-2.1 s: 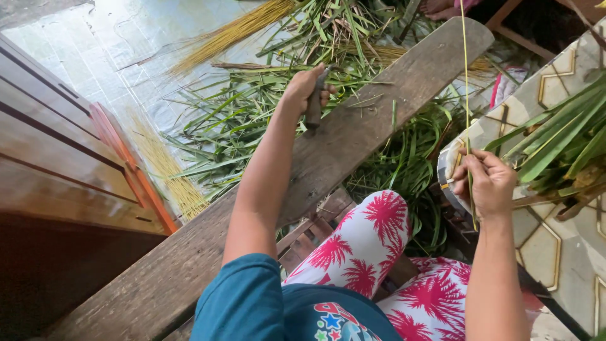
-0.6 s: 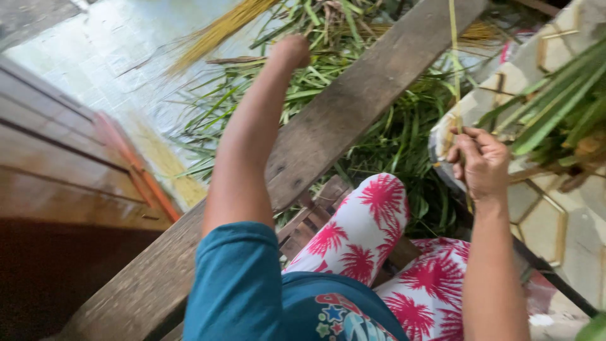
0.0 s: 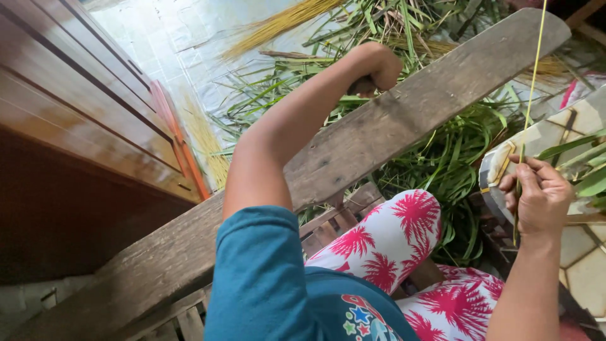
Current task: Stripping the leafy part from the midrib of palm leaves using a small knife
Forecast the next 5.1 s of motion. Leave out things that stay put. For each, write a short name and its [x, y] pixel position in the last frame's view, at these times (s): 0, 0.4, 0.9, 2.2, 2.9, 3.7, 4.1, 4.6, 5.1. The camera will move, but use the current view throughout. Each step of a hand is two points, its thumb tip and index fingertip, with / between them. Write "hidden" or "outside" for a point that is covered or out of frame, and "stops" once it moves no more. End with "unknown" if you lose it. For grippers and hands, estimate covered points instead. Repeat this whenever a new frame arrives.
small knife with dark wooden handle: [365, 86] [448, 126] [479, 150] [466, 129] [458, 128] [435, 104] [461, 132] [455, 122] [416, 84]
thin yellow palm leaf midrib: [530, 104] [531, 93] [520, 92] [493, 63] [486, 53] [484, 63] [472, 61] [468, 59] [472, 63]
left hand: [375, 83]/[368, 92] [496, 108]/[481, 130] [500, 140]/[516, 138] [482, 117]/[493, 108] [482, 115]/[488, 109] [456, 83]/[460, 76] [480, 119]/[487, 112] [475, 108]/[478, 106] [427, 61]/[430, 55]
right hand: [519, 164]/[511, 161] [520, 167]/[510, 166] [514, 165]/[509, 165] [497, 119]/[495, 115] [494, 120]/[489, 119] [492, 118]/[490, 115] [491, 123]/[494, 120] [487, 123]/[488, 116] [488, 123]/[489, 115]

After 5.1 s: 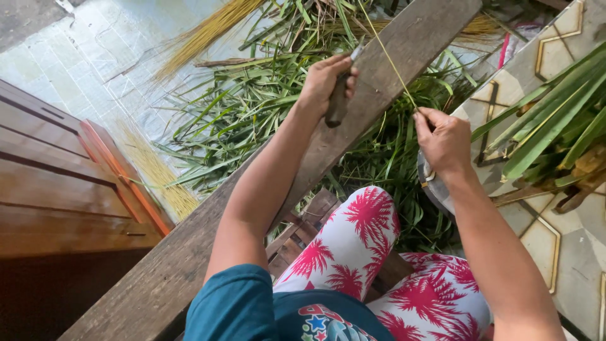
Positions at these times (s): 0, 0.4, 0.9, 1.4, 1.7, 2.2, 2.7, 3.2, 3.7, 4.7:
small knife with dark wooden handle: [342, 85] [389, 121] [358, 90] [381, 111] [350, 83] [388, 119] [344, 77] [375, 106] [338, 67] [365, 89]
thin yellow palm leaf midrib: [388, 57] [401, 51] [383, 55] [382, 59] [374, 60] [393, 53] [390, 57] [389, 53] [366, 52] [368, 40]
left hand: [345, 62]/[349, 53] [408, 106]/[413, 100] [365, 66]/[368, 60] [396, 93]/[400, 88] [353, 59]/[359, 52] [405, 106]/[415, 100] [344, 51]/[349, 42] [393, 92]/[403, 85] [342, 43]/[347, 29] [380, 70]/[385, 67]
right hand: [417, 115]/[416, 107] [424, 110]/[421, 105] [416, 115]/[415, 107] [418, 111]/[418, 102] [413, 111]/[414, 102] [421, 109]/[421, 104] [419, 110]/[418, 107] [417, 109]/[414, 111] [410, 113]/[407, 119] [415, 110]/[416, 105]

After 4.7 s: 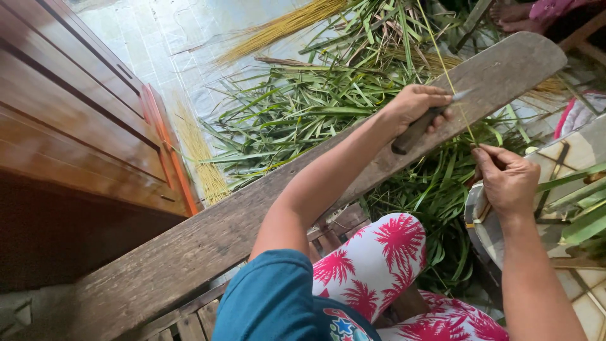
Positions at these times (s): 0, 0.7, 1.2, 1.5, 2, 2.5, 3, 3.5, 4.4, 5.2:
small knife with dark wooden handle: [429, 117] [456, 157] [440, 133] [418, 103] [429, 134] [441, 138] [395, 94] [424, 121] [447, 135] [454, 158]
thin yellow palm leaf midrib: [445, 71] [452, 72] [444, 76] [442, 79] [458, 83] [449, 82] [432, 83] [583, 103] [464, 85] [469, 91]
left hand: [449, 102]/[455, 100] [481, 145]/[490, 142] [460, 122]/[466, 117] [431, 87]/[439, 82] [455, 118]/[454, 123] [461, 131]/[471, 126] [400, 73]/[397, 65] [438, 100]/[445, 105] [465, 122]/[475, 118] [474, 146]/[482, 145]
right hand: [476, 149]/[478, 144] [490, 149]/[495, 142] [484, 149]/[491, 141] [480, 149]/[487, 143] [489, 149]/[495, 144] [485, 147]/[491, 140] [482, 151]/[487, 144] [548, 145]/[547, 142] [491, 147]/[478, 150] [491, 150]/[488, 159]

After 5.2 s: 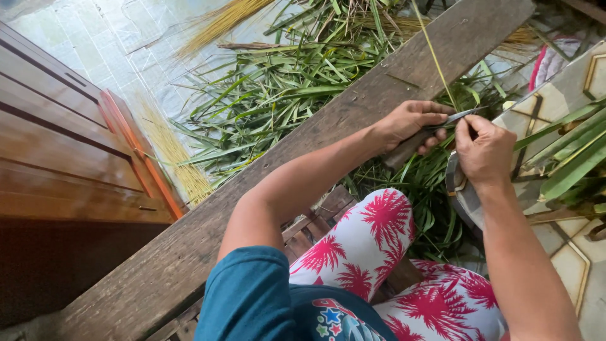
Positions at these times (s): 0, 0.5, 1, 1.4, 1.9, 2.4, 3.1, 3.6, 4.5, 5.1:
small knife with dark wooden handle: [428, 133] [423, 123] [391, 90] [428, 130] [424, 126] [422, 122] [425, 125] [415, 113] [420, 117] [390, 96]
thin yellow palm leaf midrib: [435, 59] [432, 57] [418, 60] [432, 57] [419, 57] [417, 55] [425, 57] [411, 54] [424, 41] [443, 53]
left hand: [447, 118]/[455, 114] [444, 108]/[451, 110] [400, 63]/[409, 59] [447, 117]/[456, 112] [443, 116]/[450, 112] [441, 109]/[449, 107] [445, 114]/[453, 110] [432, 99]/[436, 96] [437, 103]/[441, 101] [409, 70]/[417, 70]
right hand: [464, 119]/[462, 129] [458, 119]/[457, 112] [454, 123]/[451, 123] [464, 119]/[467, 113] [458, 119]/[456, 121] [457, 118]/[454, 118] [464, 117]/[463, 118] [457, 121]/[457, 115] [457, 121]/[455, 120] [466, 117]/[458, 124]

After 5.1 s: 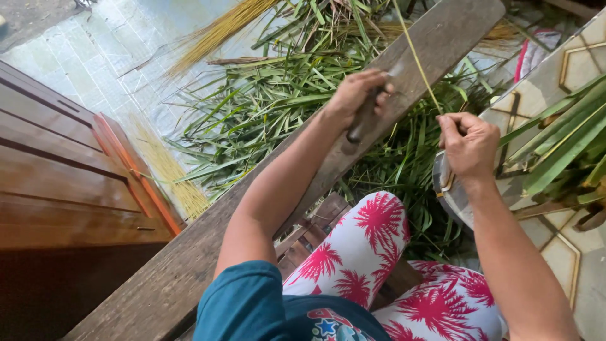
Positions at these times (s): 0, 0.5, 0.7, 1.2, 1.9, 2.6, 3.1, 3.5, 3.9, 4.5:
small knife with dark wooden handle: [370, 101] [399, 119] [379, 104] [389, 110] [402, 125] [402, 120] [408, 132] [408, 135] [408, 130] [387, 107]
thin yellow palm leaf midrib: [416, 57] [407, 59] [398, 65] [453, 52] [405, 50] [440, 33] [383, 46] [400, 38] [403, 46] [391, 50]
left hand: [385, 75]/[394, 74] [418, 107]/[427, 104] [392, 80]/[402, 77] [393, 83]/[407, 85] [419, 110]/[422, 109] [416, 101]/[412, 82] [424, 114]/[429, 112] [426, 120]/[433, 113] [426, 118]/[432, 110] [401, 89]/[406, 80]
right hand: [443, 116]/[437, 123] [439, 118]/[432, 123] [437, 119]/[432, 125] [460, 110]/[450, 113] [447, 115]/[443, 114] [460, 115]/[458, 112] [437, 120]/[437, 115] [438, 121]/[435, 120] stops

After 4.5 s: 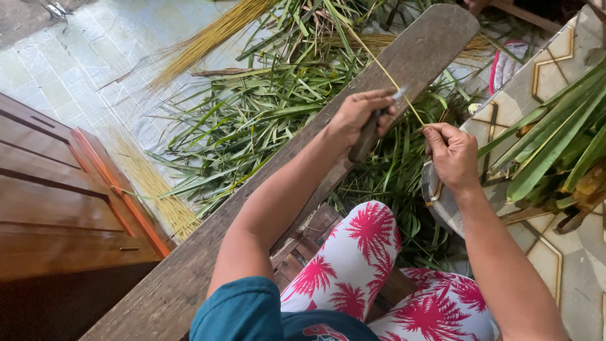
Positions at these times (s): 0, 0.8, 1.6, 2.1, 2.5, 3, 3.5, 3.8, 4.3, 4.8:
small knife with dark wooden handle: [376, 117] [404, 136] [371, 108] [376, 114] [374, 116] [396, 142] [394, 138] [390, 132] [347, 104] [383, 125]
thin yellow palm leaf midrib: [378, 63] [539, 119] [518, 161] [517, 181] [512, 183] [510, 191] [502, 189] [499, 186] [499, 185] [503, 187]
left hand: [388, 101]/[392, 91] [419, 118]/[428, 114] [383, 87]/[384, 85] [391, 95]/[390, 94] [388, 95]/[388, 95] [413, 127]/[417, 122] [410, 123]/[412, 120] [406, 115]/[408, 113] [358, 82]/[362, 74] [398, 110]/[401, 103]
right hand: [426, 127]/[421, 131] [446, 117]/[451, 111] [394, 168]/[394, 164] [420, 140]/[416, 131] [432, 132]/[433, 125] [431, 133]/[433, 127] [428, 132]/[431, 129] [430, 131]/[431, 128] [432, 136]/[430, 134] [441, 130]/[440, 128]

